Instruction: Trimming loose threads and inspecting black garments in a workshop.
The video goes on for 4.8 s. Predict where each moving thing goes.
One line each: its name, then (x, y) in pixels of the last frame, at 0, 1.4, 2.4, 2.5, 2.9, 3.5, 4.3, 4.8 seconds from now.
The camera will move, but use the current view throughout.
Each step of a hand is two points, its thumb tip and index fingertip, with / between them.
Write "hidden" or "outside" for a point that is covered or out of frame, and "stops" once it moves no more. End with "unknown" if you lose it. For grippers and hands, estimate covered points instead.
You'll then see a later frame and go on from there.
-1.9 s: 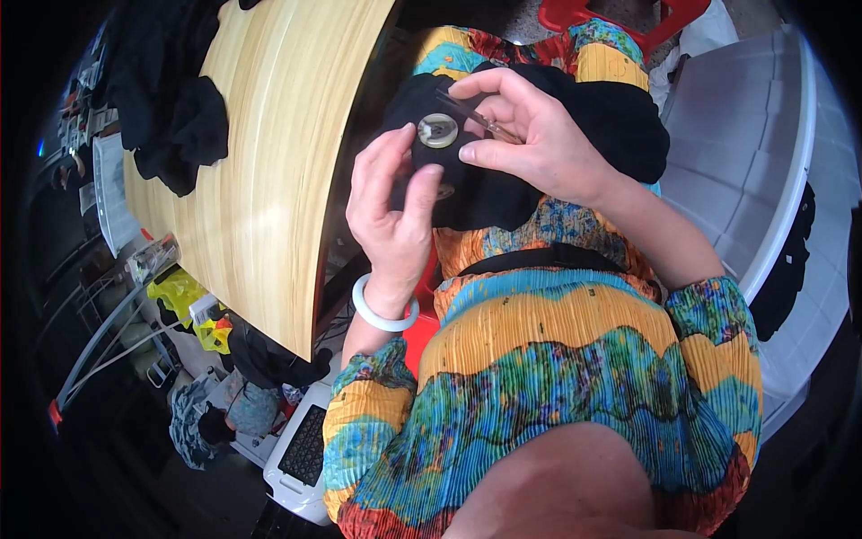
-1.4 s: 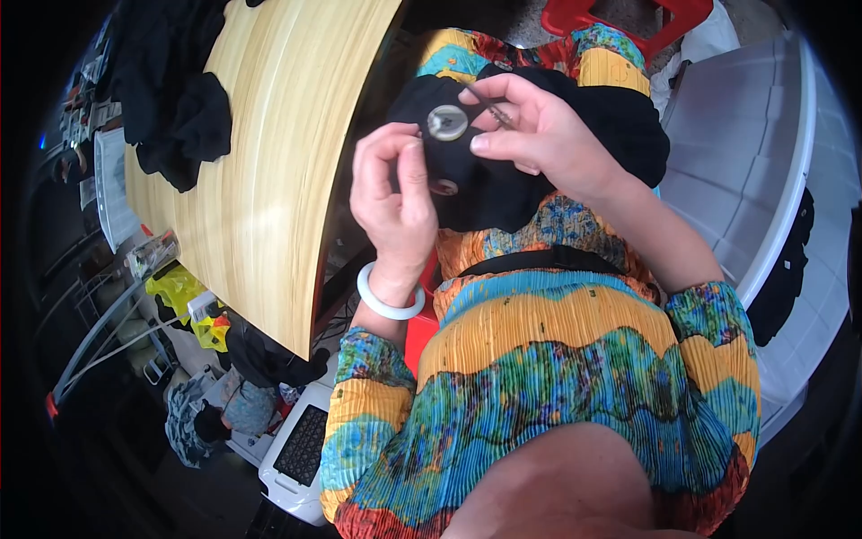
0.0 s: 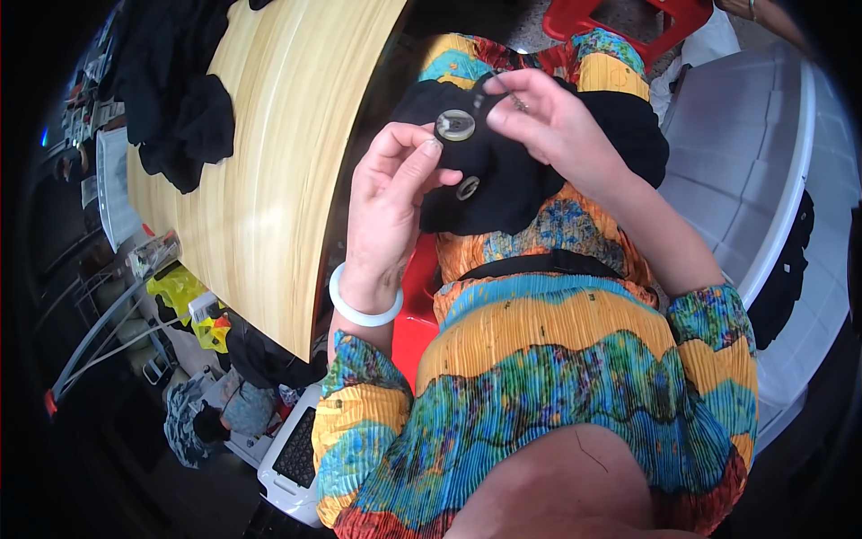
metal thread snips: (515, 101) (494, 119) (492, 130) (494, 130) (494, 111) (486, 130) (482, 127) (470, 150)
left hand: (433, 143)/(438, 142) (408, 118)/(416, 118) (418, 154)/(418, 125) (428, 157)/(427, 124) (433, 159)/(417, 119) (428, 155)/(430, 139) (444, 167)/(434, 141) (442, 158)/(439, 146)
right hand: (495, 114)/(484, 87) (475, 149)/(467, 101) (474, 161)/(477, 101) (473, 160)/(477, 105) (479, 150)/(475, 112) (471, 164)/(471, 122) (466, 153)/(474, 109) (458, 161)/(463, 119)

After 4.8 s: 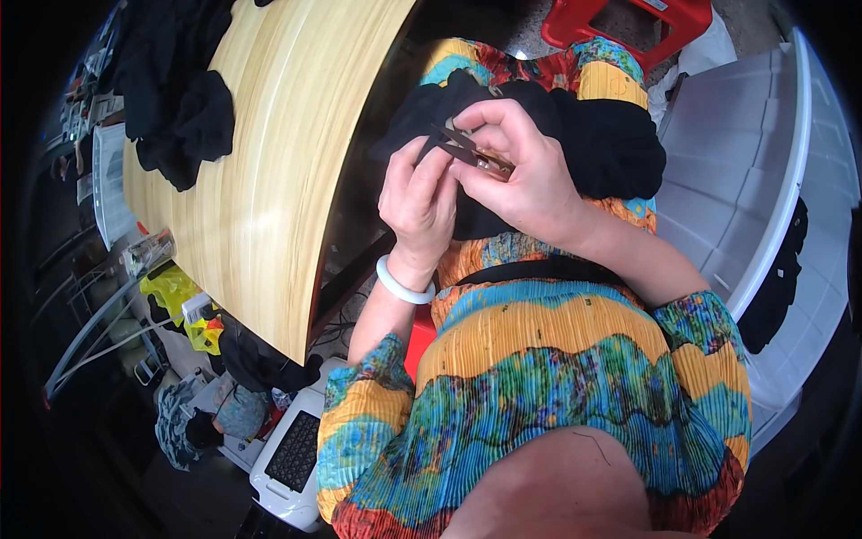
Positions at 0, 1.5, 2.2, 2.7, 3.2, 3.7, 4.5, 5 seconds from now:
metal thread snips: (475, 154) (479, 155) (488, 120) (470, 134) (475, 173) (465, 179) (463, 181) (507, 129)
left hand: (446, 161)/(444, 149) (371, 171)/(376, 177) (402, 190)/(403, 193) (425, 173)/(433, 164) (407, 173)/(422, 159) (409, 171)/(426, 155) (403, 172)/(422, 157) (413, 183)/(422, 168)
right hand: (463, 165)/(470, 122) (487, 165)/(476, 158) (463, 141)/(457, 114) (457, 153)/(454, 119) (491, 188)/(482, 158) (482, 192)/(475, 165) (488, 191)/(482, 168) (498, 150)/(497, 120)

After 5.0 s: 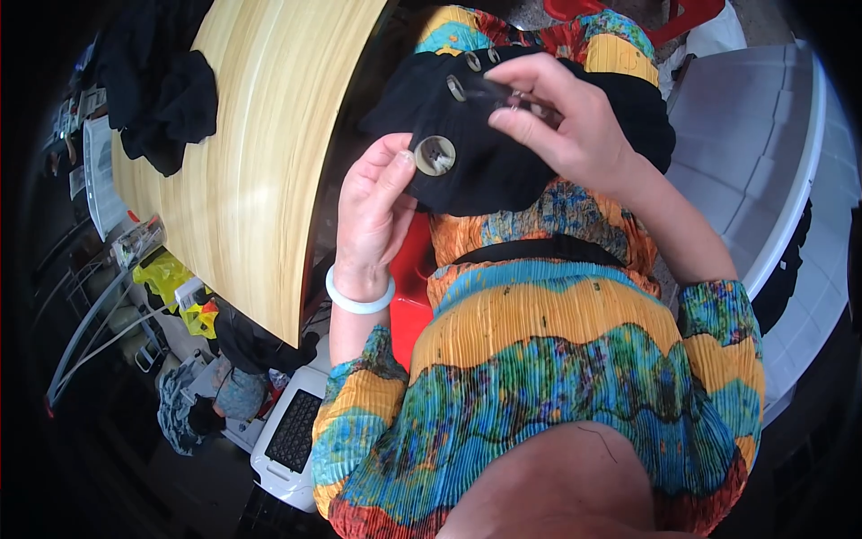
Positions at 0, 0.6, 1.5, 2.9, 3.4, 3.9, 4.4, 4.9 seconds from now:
metal thread snips: (512, 97) (544, 44) hidden (786, 291) (793, 244) (797, 238) (802, 233) (807, 226)
black buttoned garment: (509, 140) (505, 126) (539, 40) (780, 244) (761, 214) (754, 202) (756, 206) (792, 230)
left hand: (406, 155)/(417, 138) (375, 239)/(375, 228) (467, 49)/(453, 0) (778, 200)/(793, 195) (786, 241)/(795, 238) (792, 258)/(796, 253) (785, 258)/(791, 252) (785, 248)/(797, 240)
right hand: (501, 120)/(501, 87) (530, 58)/(538, 37) unknown

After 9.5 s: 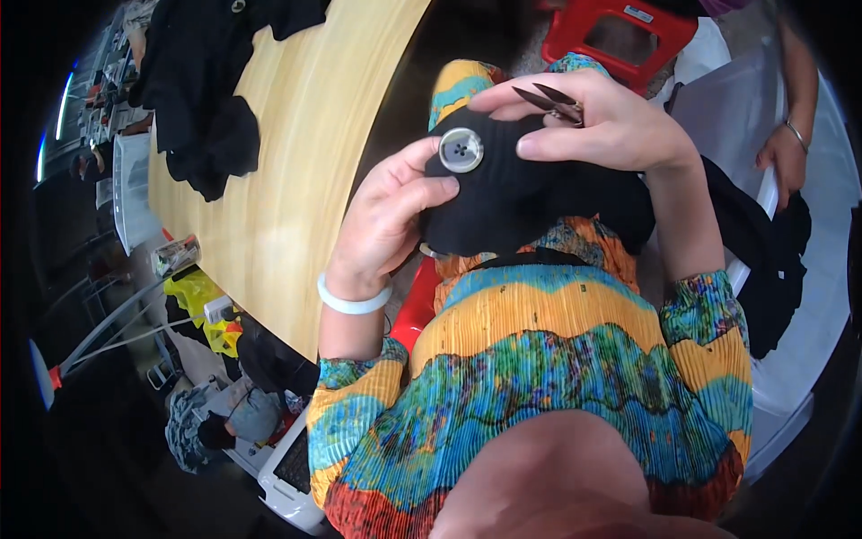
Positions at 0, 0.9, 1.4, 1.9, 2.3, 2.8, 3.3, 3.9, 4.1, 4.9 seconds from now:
metal thread snips: (555, 106) (521, 102) (506, 69) (460, 133) (469, 122) (552, 40) (545, 61) (495, 101) (492, 107) (497, 123)
black buttoned garment: (532, 189) (497, 191) (492, 180) (499, 174) (502, 174) (515, 162) (519, 166) (513, 180) (507, 179) (490, 180)
left hand: (456, 183)/(477, 139) (427, 148)/(433, 140) (398, 136)/(408, 137) (414, 117)/(424, 118) (414, 116)/(425, 118) (431, 112)/(443, 93) (442, 167)/(433, 109) (420, 160)/(421, 129) (416, 157)/(419, 140) (436, 164)/(429, 147)
right hand: (524, 146)/(489, 103) (489, 145)/(476, 131) (518, 85)/(505, 76) (487, 141)/(473, 166) (492, 127)/(476, 150) (523, 58)/(519, 41) (521, 85)/(517, 65) (483, 150)/(453, 103) (478, 151)/(455, 126) (470, 154)/(451, 109)

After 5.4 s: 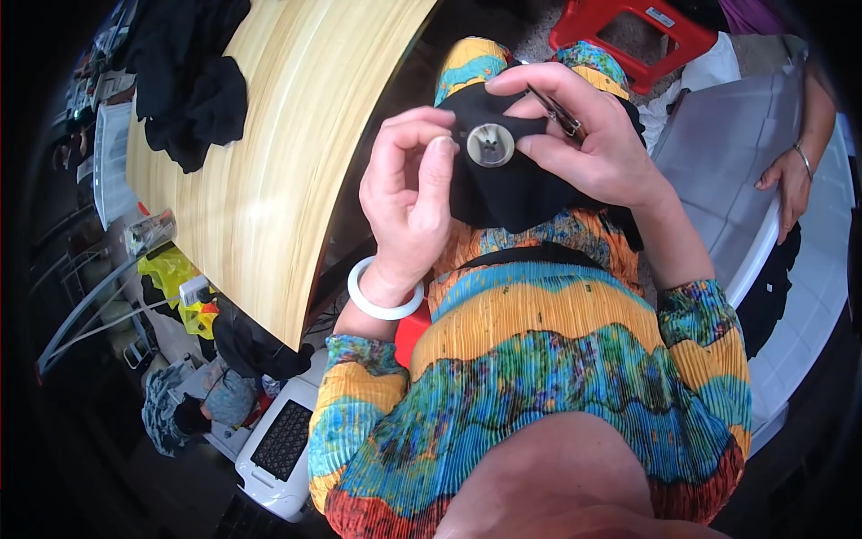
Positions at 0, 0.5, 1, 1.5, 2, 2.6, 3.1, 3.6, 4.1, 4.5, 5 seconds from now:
metal thread snips: (556, 113) (567, 74) (562, 68) (534, 72) (532, 73) (530, 102) (552, 76) (564, 54) (538, 63) (536, 63) (514, 101)
black buttoned garment: (525, 168) (530, 168) (537, 169) (546, 169) (545, 170) (541, 167) stops
left hand: (452, 146)/(449, 126) (500, 138)/(503, 120) (472, 124)/(488, 131) (516, 152)/(504, 105) (491, 117)/(493, 112) (475, 81)/(482, 92) (464, 54)/(484, 72) (494, 125)/(485, 72) (477, 100)/(475, 89) (449, 100)/(459, 100) (461, 87)/(470, 87)
right hand: (538, 143)/(500, 88) (560, 122)/(512, 77) (566, 110)/(516, 78) (542, 112)/(497, 82) (536, 108)/(500, 77) (550, 117)/(555, 92) (542, 104)/(533, 47) (549, 85)/(529, 53) (522, 91)/(513, 71) (520, 94)/(511, 73) (542, 107)/(519, 119)

